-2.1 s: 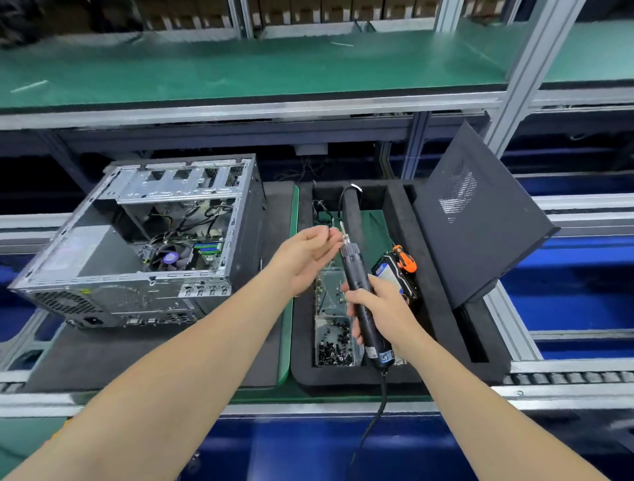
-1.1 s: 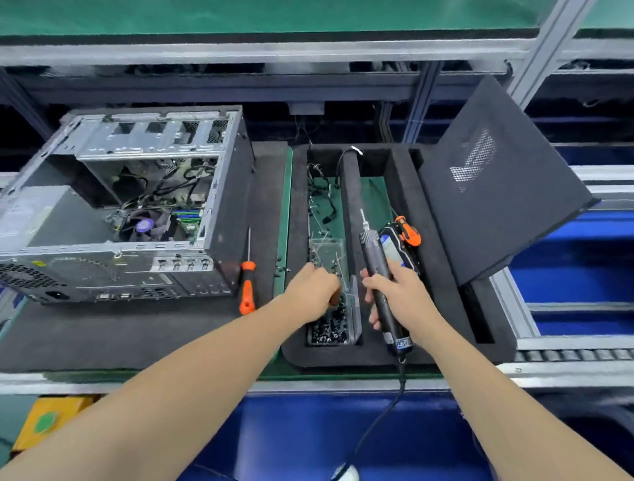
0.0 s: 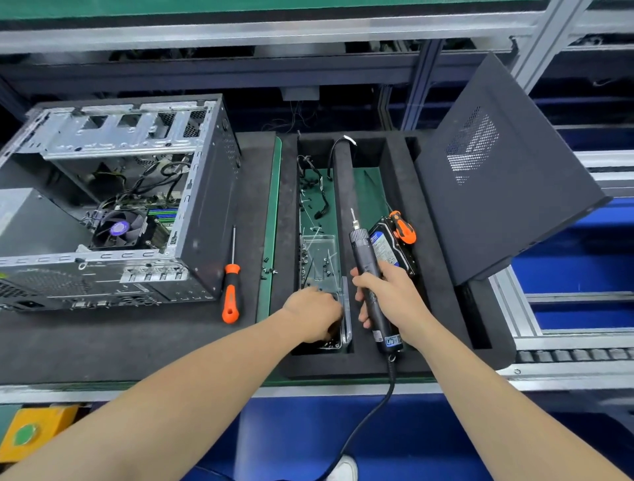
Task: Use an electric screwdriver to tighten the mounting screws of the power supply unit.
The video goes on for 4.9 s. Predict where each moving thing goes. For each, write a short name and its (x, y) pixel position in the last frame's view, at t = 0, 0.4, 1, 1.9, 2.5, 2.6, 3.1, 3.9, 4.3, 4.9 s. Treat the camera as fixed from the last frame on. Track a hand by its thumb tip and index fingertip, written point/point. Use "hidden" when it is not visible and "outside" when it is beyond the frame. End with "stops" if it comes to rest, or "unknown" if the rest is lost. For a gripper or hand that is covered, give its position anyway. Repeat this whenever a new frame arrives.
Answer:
black corded electric screwdriver: (374, 288) (375, 291) (305, 302) outside (15, 420) (24, 418) (33, 415) (23, 425) (10, 457) outside
open metal computer case: (119, 206) (119, 206) (119, 206) (119, 206) (119, 206) (119, 206) (119, 206) (108, 213) (96, 232) (80, 257)
small screw: hidden hidden (247, 205) outside outside (8, 328) (28, 322) (20, 327) (5, 355) outside
left hand: (327, 327)/(323, 321) (333, 283)/(333, 275) (243, 191)/(255, 192) outside outside outside (36, 223)/(43, 189) (26, 229)/(44, 195) (9, 253)/(27, 212) outside/(7, 238)
right hand: (355, 280)/(353, 276) (355, 281)/(352, 278) (284, 300)/(280, 290) outside outside/(2, 411) (1, 383)/(10, 404) (14, 380)/(24, 402) (6, 391)/(18, 408) outside/(8, 438) outside

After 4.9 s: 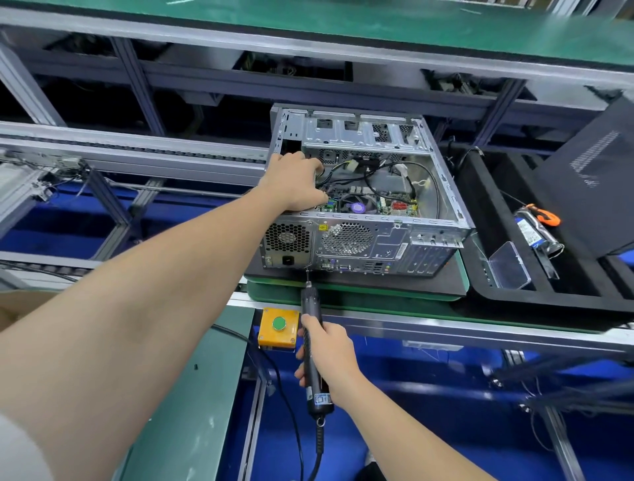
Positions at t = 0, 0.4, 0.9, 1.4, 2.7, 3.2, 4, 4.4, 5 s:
black corded electric screwdriver: (314, 349) (311, 363) (312, 374) (315, 377) (314, 369) (313, 368) (310, 367) (305, 368) (324, 368)
open metal computer case: (363, 190) (363, 199) (359, 205) stops
left hand: (324, 195)/(321, 169) (322, 203)/(320, 176) (322, 206)/(319, 177) (240, 271)/(242, 275) (305, 289)/(312, 293) (306, 286)/(313, 292) (308, 294)/(314, 297) (304, 297)/(313, 297) (320, 283)/(332, 288)
right hand: (305, 319)/(302, 338) (300, 332)/(297, 349) (301, 342)/(297, 358) (301, 347)/(298, 364) (300, 342)/(298, 359) (300, 340)/(298, 357) (298, 341)/(295, 358) (296, 340)/(293, 359) (313, 345)/(314, 362)

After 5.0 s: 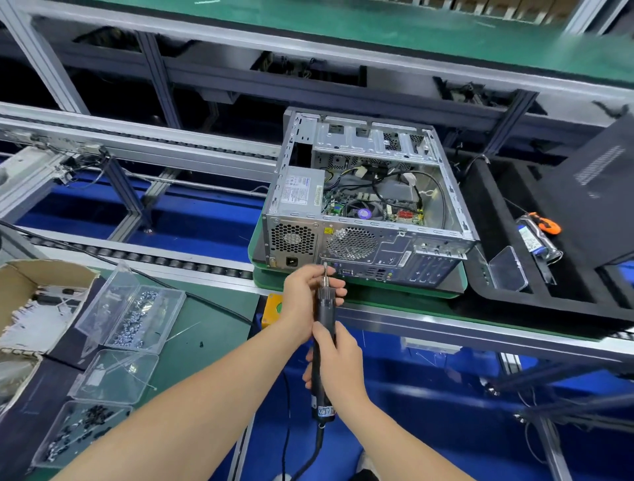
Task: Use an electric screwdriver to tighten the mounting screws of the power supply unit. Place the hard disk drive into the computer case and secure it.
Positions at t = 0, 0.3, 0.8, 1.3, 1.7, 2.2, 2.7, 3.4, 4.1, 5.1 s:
black corded electric screwdriver: (324, 349) (366, 280) (416, 223) (417, 190) (293, 178) (206, 339) (201, 353) (204, 354) hidden hidden
open metal computer case: (365, 200) (365, 200) (360, 199) (356, 173) (359, 180) stops
left hand: (325, 269)/(336, 275) (347, 204)/(363, 198) (345, 218)/(349, 213) (372, 168)/(352, 189) (307, 266)/(326, 309) (197, 338)/(180, 340) (220, 358)/(197, 354) (214, 322)/(199, 311) (424, 142)/(436, 133) (527, 243)/(533, 246)
right hand: (315, 326)/(315, 342) (350, 255)/(351, 273) (403, 193)/(396, 211) (407, 160)/(393, 175) (275, 148)/(267, 168) (190, 317)/(208, 315) (196, 337)/(216, 331) (219, 317)/(224, 311) (439, 140)/(427, 145) (544, 264)/(540, 254)

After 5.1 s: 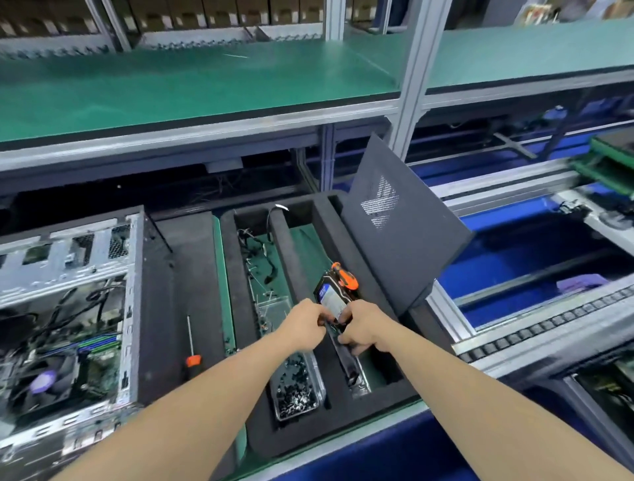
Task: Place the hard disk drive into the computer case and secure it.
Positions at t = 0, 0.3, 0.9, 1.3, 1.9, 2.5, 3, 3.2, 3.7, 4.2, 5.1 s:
black cooling fan with cable: (328, 323) (332, 324) (173, 235) outside outside outside outside outside outside outside outside
left hand: (317, 326)/(331, 319) (344, 313)/(339, 304) (208, 230)/(185, 227) outside outside outside outside outside outside (28, 430)/(35, 386) (54, 405)/(70, 343)
right hand: (343, 343)/(342, 325) (354, 297)/(343, 279) (218, 202)/(220, 180) (64, 221)/(36, 226) (41, 348)/(52, 350) (50, 371)/(55, 368) (50, 398)/(59, 387) (52, 402)/(61, 397) (72, 410)/(84, 399) (98, 406)/(101, 400) (101, 410)/(101, 410)

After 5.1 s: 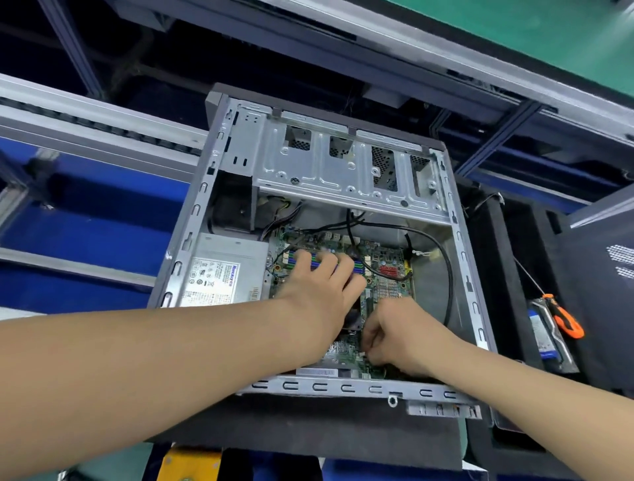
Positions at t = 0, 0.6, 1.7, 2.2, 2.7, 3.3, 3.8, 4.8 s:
right hand: (369, 353)/(361, 350) (369, 359)/(364, 353) (366, 360)/(358, 356) (360, 363)/(359, 355) (363, 361)/(361, 359) (378, 360)/(371, 364) (376, 360)/(367, 362) (367, 361)/(361, 355)

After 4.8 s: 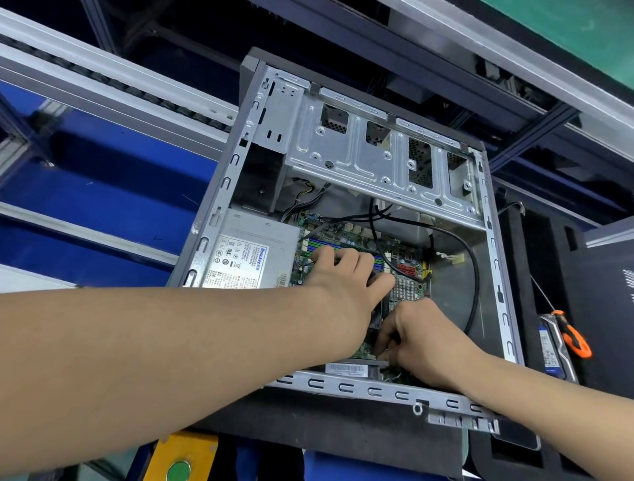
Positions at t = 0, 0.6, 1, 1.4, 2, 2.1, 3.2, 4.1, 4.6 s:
left hand: (331, 318)/(374, 273) (341, 317)/(377, 269) (356, 328)/(372, 262) (406, 339)/(399, 262) (558, 385)/(557, 390) (518, 395)/(513, 396) (485, 378)/(493, 381) (558, 374)/(560, 371) outside
right hand: (380, 360)/(373, 354) (385, 358)/(376, 357) (381, 365)/(376, 354) (410, 327)/(411, 324) (593, 371)/(584, 371) (573, 379)/(564, 378) (568, 393)/(561, 394) (601, 381)/(595, 379) outside

